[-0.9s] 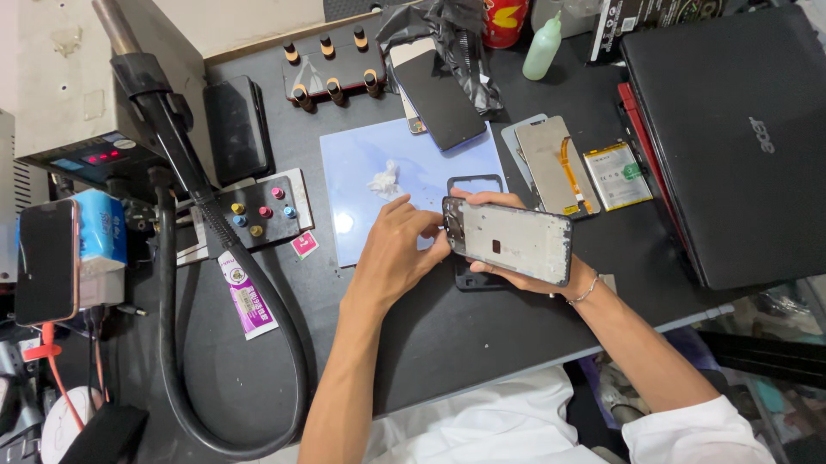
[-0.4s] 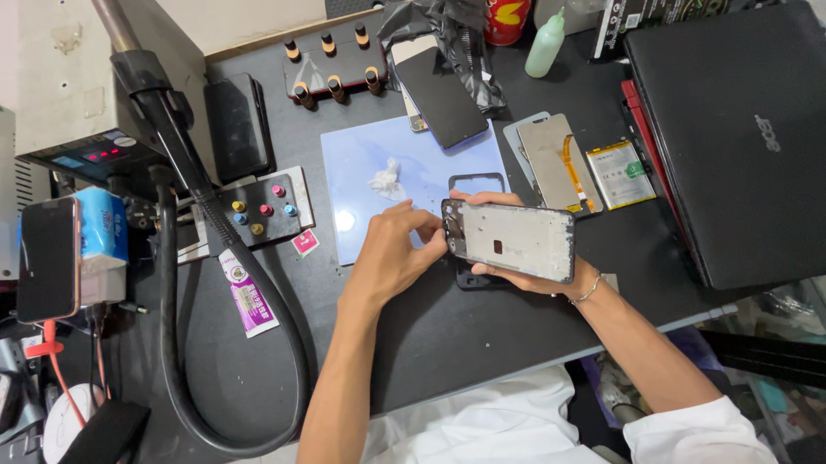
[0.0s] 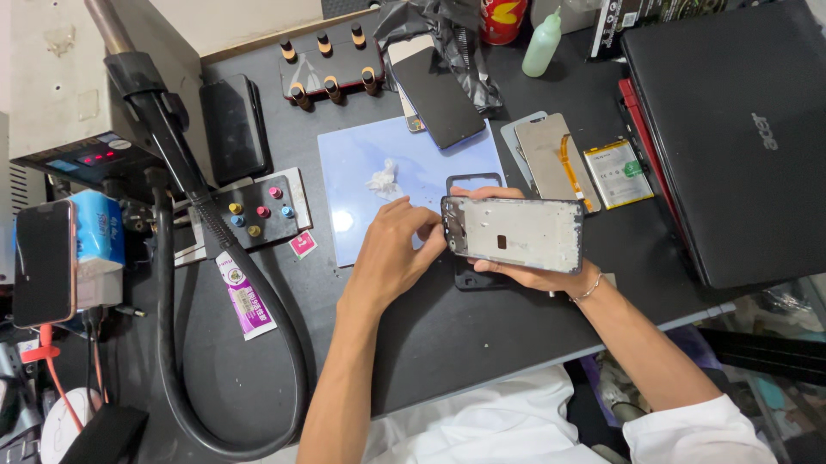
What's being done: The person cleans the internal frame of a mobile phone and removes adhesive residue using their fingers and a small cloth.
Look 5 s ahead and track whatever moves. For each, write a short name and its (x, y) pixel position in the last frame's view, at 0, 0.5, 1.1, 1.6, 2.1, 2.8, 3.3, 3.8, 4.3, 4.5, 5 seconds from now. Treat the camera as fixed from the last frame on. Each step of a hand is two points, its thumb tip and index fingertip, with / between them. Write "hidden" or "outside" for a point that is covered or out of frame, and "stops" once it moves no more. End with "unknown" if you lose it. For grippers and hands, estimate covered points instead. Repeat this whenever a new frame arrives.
left hand: (441, 230)/(437, 227) (440, 228)/(436, 222) (440, 224)/(438, 220) (437, 229)/(436, 218) (438, 231)/(434, 224) (436, 224)/(438, 219) (438, 228)/(435, 221) (431, 217)/(436, 214) (436, 225)/(433, 218) (436, 228)/(437, 217) (416, 215)/(416, 216)

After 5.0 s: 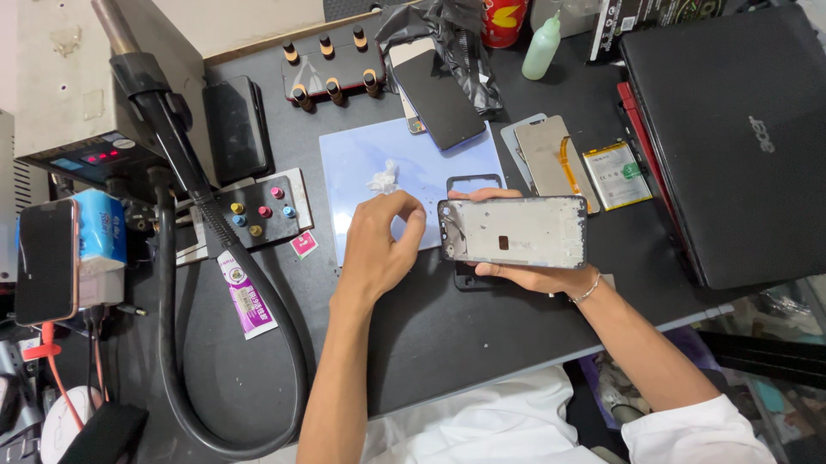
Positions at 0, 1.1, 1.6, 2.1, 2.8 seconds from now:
phone internal frame with silver plate: (512, 232) (504, 244) (497, 254) (504, 247) (493, 267)
left hand: (416, 215)/(416, 216) (431, 227)/(432, 217) (436, 229)/(433, 215) (430, 220)/(433, 212) (437, 228)/(433, 215)
right hand: (473, 273)/(471, 199) (469, 275)/(463, 209) (465, 284)/(457, 218) (468, 282)/(464, 212) (465, 286)/(460, 223)

